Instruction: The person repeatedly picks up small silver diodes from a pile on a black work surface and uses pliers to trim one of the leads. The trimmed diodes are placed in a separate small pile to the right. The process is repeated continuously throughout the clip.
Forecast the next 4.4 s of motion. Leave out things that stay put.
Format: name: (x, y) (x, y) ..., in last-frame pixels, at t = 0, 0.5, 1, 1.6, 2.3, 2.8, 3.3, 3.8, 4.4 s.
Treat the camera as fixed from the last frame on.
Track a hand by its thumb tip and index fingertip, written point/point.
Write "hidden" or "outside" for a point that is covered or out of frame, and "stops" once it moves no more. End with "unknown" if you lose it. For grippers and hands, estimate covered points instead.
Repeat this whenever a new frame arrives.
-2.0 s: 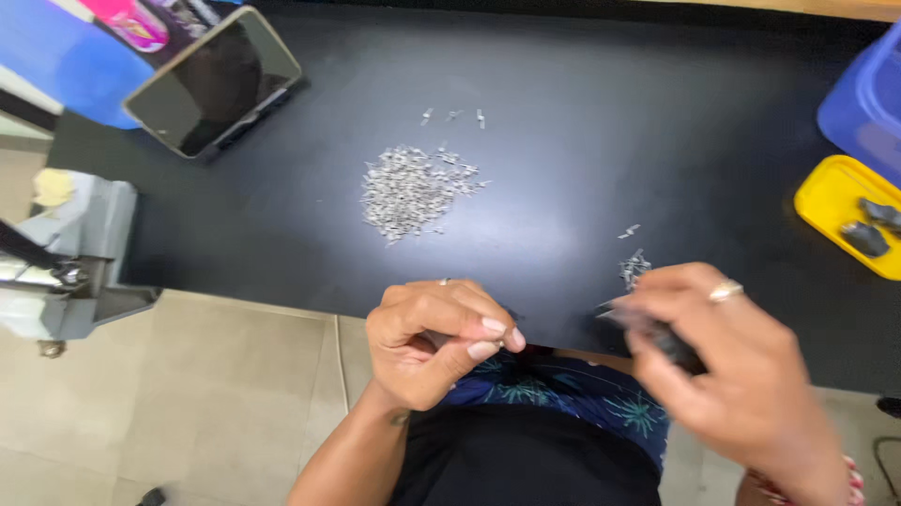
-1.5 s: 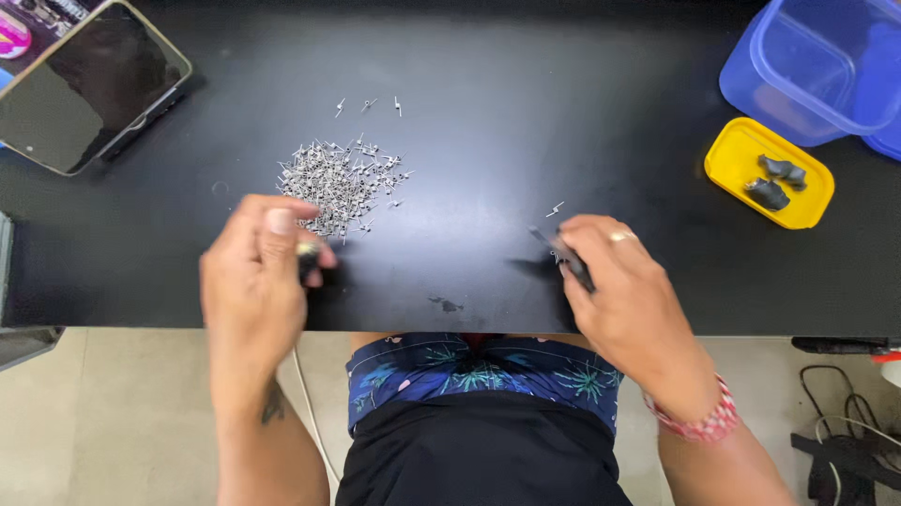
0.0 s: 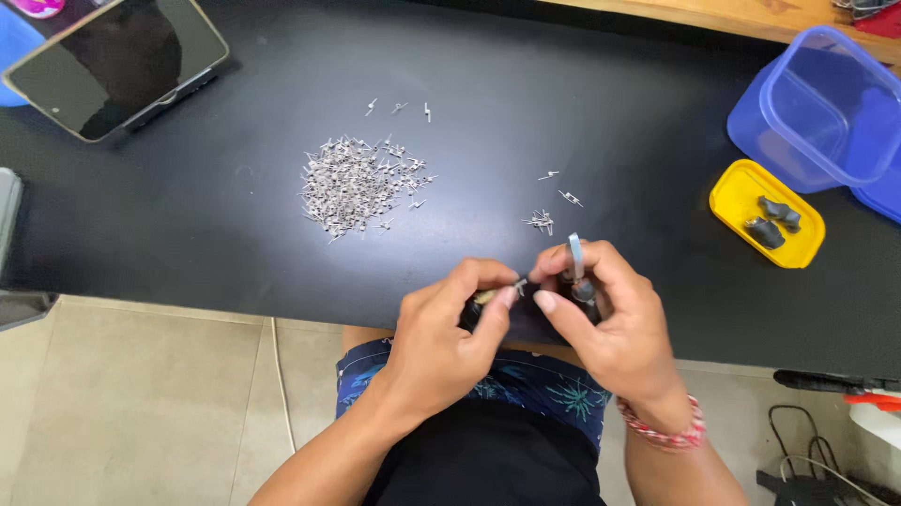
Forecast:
black-handled pliers: (579, 273) (550, 298) (544, 321) (556, 330) (548, 328) (594, 318) (594, 217) (600, 222) (612, 256)
black-handled pin tool with yellowish collar: (479, 304) (461, 322) (459, 326) (466, 335) (440, 328) (422, 330) (325, 247) (461, 280) (502, 297)
small silver diode: (520, 285) (493, 271) (492, 293) (499, 305) (494, 310) (455, 340) hidden hidden hidden
small silver diode: hidden hidden hidden hidden hidden hidden hidden (575, 223) (548, 279)
left hand: (505, 293)/(510, 282) (481, 279)/(488, 276) (481, 281)/(482, 299) (491, 321)/(474, 322) (484, 313)/(487, 311) (448, 336)/(441, 318) (367, 217)/(369, 217) (483, 284)/(494, 255) (537, 290)/(540, 266)
right hand: (539, 290)/(549, 275) (547, 303)/(527, 274) (543, 323)/(519, 304) (553, 332)/(525, 310) (549, 326)/(524, 297) (582, 320)/(566, 299) (601, 227)/(584, 202) (600, 231)/(588, 219) (556, 281)/(573, 258)

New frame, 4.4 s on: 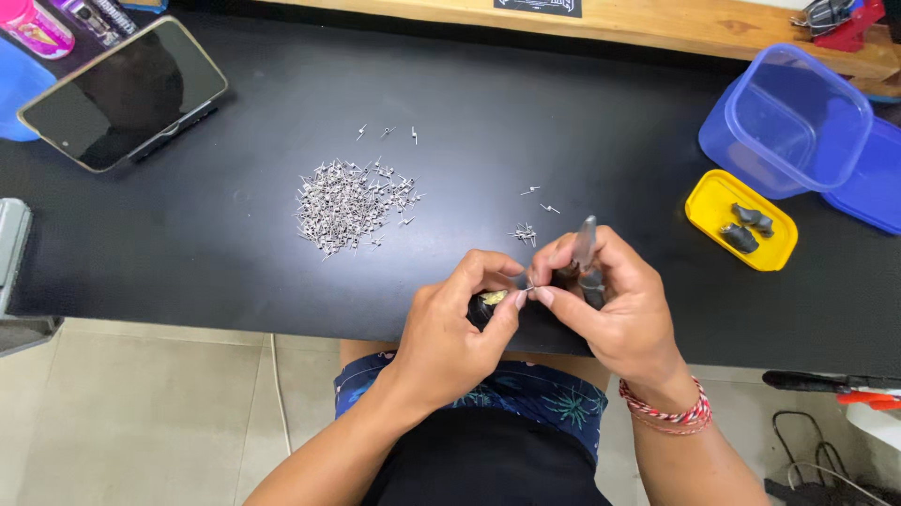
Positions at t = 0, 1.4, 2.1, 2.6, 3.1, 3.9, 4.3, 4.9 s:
black-handled pliers: (587, 263) (535, 319) (544, 322) (540, 320) (547, 346) (604, 216) (551, 200) (573, 266)
black-handled pin tool with yellowish collar: (486, 305) (450, 322) (459, 340) (435, 327) (411, 341) (305, 229) (426, 264) (471, 310)
small silver diode: (531, 287) (483, 293) (485, 299) (487, 310) (465, 350) hidden hidden hidden
small silver diode: (550, 209) (550, 209) (550, 209) (550, 209) (550, 209) (550, 209) (541, 239) (523, 291)
left hand: (518, 297)/(520, 274) (469, 280)/(471, 299) (477, 301)/(479, 302) (478, 315)/(478, 309) (464, 342)/(462, 339) (340, 201)/(327, 227) (440, 274)/(443, 249) (515, 296)/(523, 287)
right hand: (537, 288)/(552, 266) (536, 323)/(506, 302) (547, 326)/(515, 299) (541, 317)/(515, 289) (539, 341)/(516, 312) (596, 229)/(592, 216) (567, 216)/(554, 194) (531, 292)/(540, 276)

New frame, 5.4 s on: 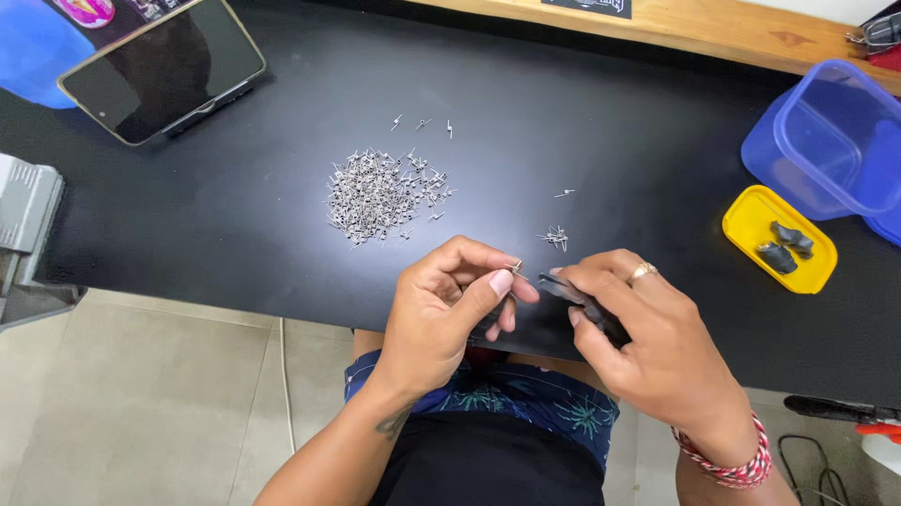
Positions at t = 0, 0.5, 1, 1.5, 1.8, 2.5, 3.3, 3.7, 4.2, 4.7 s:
black-handled pliers: (583, 302) (574, 312) (567, 337) (574, 341) (588, 331) (566, 354) (632, 287) (604, 282) (629, 292) (591, 319)
black-handled pin tool with yellowish collar: (486, 319) (483, 292) (470, 323) (481, 367) (469, 320) (453, 336) (417, 268) (485, 310) (506, 326) (494, 331)
small silver diode: (517, 267) (518, 273) (512, 306) (518, 316) (513, 304) (507, 337) hidden hidden hidden hidden
small silver diode: hidden hidden hidden hidden hidden hidden hidden hidden (566, 310) (525, 280)
left hand: (505, 276)/(513, 273) (512, 291)/(517, 275) (502, 295)/(500, 307) (511, 331)/(488, 330) (505, 313)/(508, 277) (497, 337)/(496, 337) (434, 273)/(438, 253) (507, 309)/(522, 296) (554, 319)/(554, 315) (514, 288)/(523, 286)
right hand: (583, 310)/(559, 282) (571, 323)/(552, 294) (563, 341)/(535, 314) (572, 346)/(542, 325) (588, 335)/(558, 302) (564, 346)/(537, 321) (631, 294)/(621, 279) (603, 283)/(600, 274) (578, 305)/(600, 299) (589, 327)/(562, 294)

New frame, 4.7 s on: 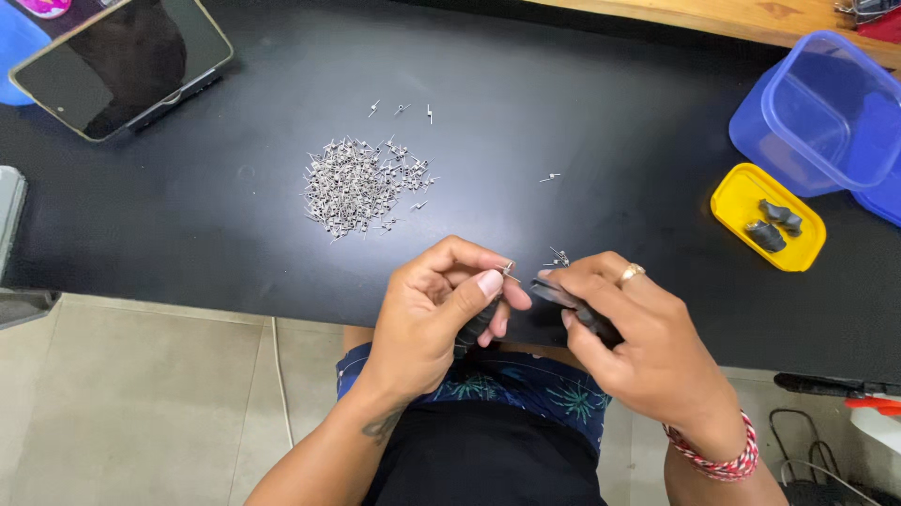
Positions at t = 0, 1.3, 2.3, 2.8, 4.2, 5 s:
black-handled pliers: (577, 305) (568, 330) (566, 361) (554, 369) (596, 240) (595, 269)
black-handled pin tool with yellowish collar: (477, 322) (482, 344) (445, 344) (430, 359) (481, 295) (499, 305)
small silver diode: (508, 268) (512, 303) (495, 352) (494, 365) hidden hidden
left hand: (497, 277)/(506, 274) (501, 311)/(502, 312) (489, 347)/(488, 344) (486, 358)/(487, 355) (511, 292)/(521, 270) (527, 302)/(530, 278)
right hand: (576, 313)/(547, 281) (571, 329)/(538, 309) (560, 352)/(538, 325) (559, 358)/(530, 333) (570, 258)/(569, 241) (541, 296)/(554, 271)

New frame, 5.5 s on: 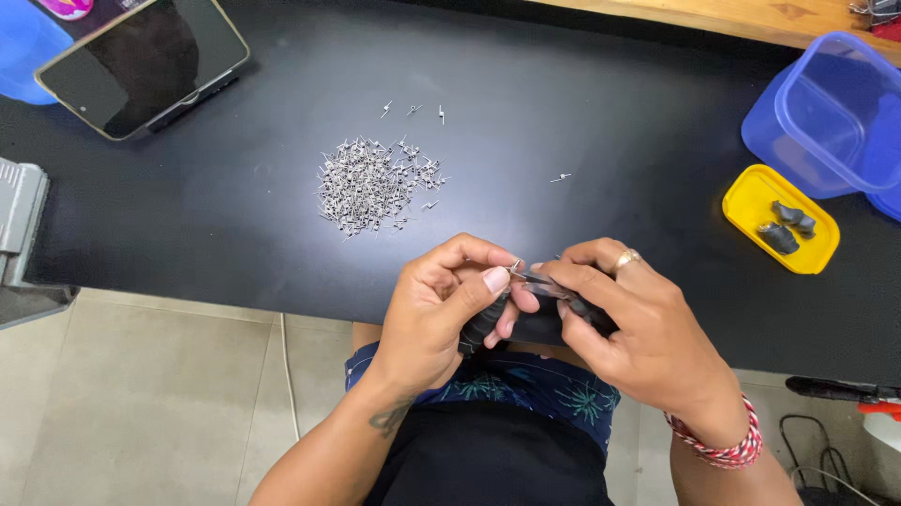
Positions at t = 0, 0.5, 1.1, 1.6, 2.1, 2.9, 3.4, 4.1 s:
black-handled pliers: (569, 295) (565, 301) (565, 316) (567, 326) (562, 323) (610, 277) (596, 272) (596, 303)
black-handled pin tool with yellowish collar: (481, 322) (468, 286) (463, 320) (481, 333) (458, 318) (345, 227) (479, 292) (486, 318)
small silver diode: (515, 267) (507, 267) (508, 285) (507, 300) (503, 305) hidden hidden hidden
left hand: (504, 274)/(513, 272) (503, 281)/(502, 264) (501, 299)/(496, 292) (495, 301)/(501, 300) (493, 313)/(492, 307) (355, 188)/(343, 213) (504, 291)/(520, 273) (505, 275)/(516, 273)
right hand: (572, 305)/(541, 272) (568, 314)/(546, 279) (557, 324)/(529, 296) (560, 333)/(530, 307) (566, 321)/(538, 291) (606, 284)/(601, 280) (590, 267)/(579, 274) (579, 310)/(572, 292)

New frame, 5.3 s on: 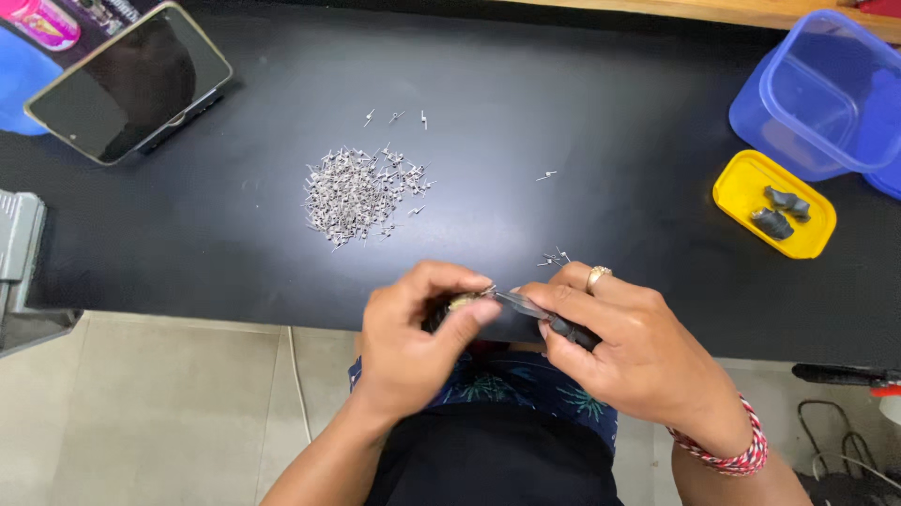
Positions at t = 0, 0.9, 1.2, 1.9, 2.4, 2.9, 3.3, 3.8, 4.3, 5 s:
black-handled pliers: (550, 318) (552, 319) (544, 337) (566, 261) (599, 268) (584, 268) (551, 295) (550, 315) stops
black-handled pin tool with yellowish collar: (450, 305) (444, 318) (436, 329) (342, 251) (479, 315) (467, 308) (467, 327) (463, 326) (467, 359) (445, 321)
small silver diode: (491, 291) (492, 299) (486, 322) hidden hidden hidden hidden hidden hidden hidden
small silver diode: hidden hidden hidden hidden (539, 294) (519, 285) (495, 269) (497, 290) (504, 299) (499, 303)
left hand: (491, 305)/(480, 287) (482, 307)/(481, 302) (477, 324)/(480, 321) (369, 232)/(368, 220) (525, 301)/(529, 299) (510, 292)/(512, 280) (486, 282)/(488, 277) (487, 282)/(487, 298) (497, 317)/(472, 318) (488, 309)/(491, 304)
right hand: (549, 324)/(515, 302) (552, 317)/(525, 290) (549, 334)/(516, 309) (576, 262)/(564, 256) (552, 286)/(571, 276) (545, 285)/(552, 275) (556, 302)/(526, 271) (549, 320)/(519, 299) (551, 325)/(526, 302) (552, 313)/(527, 289)

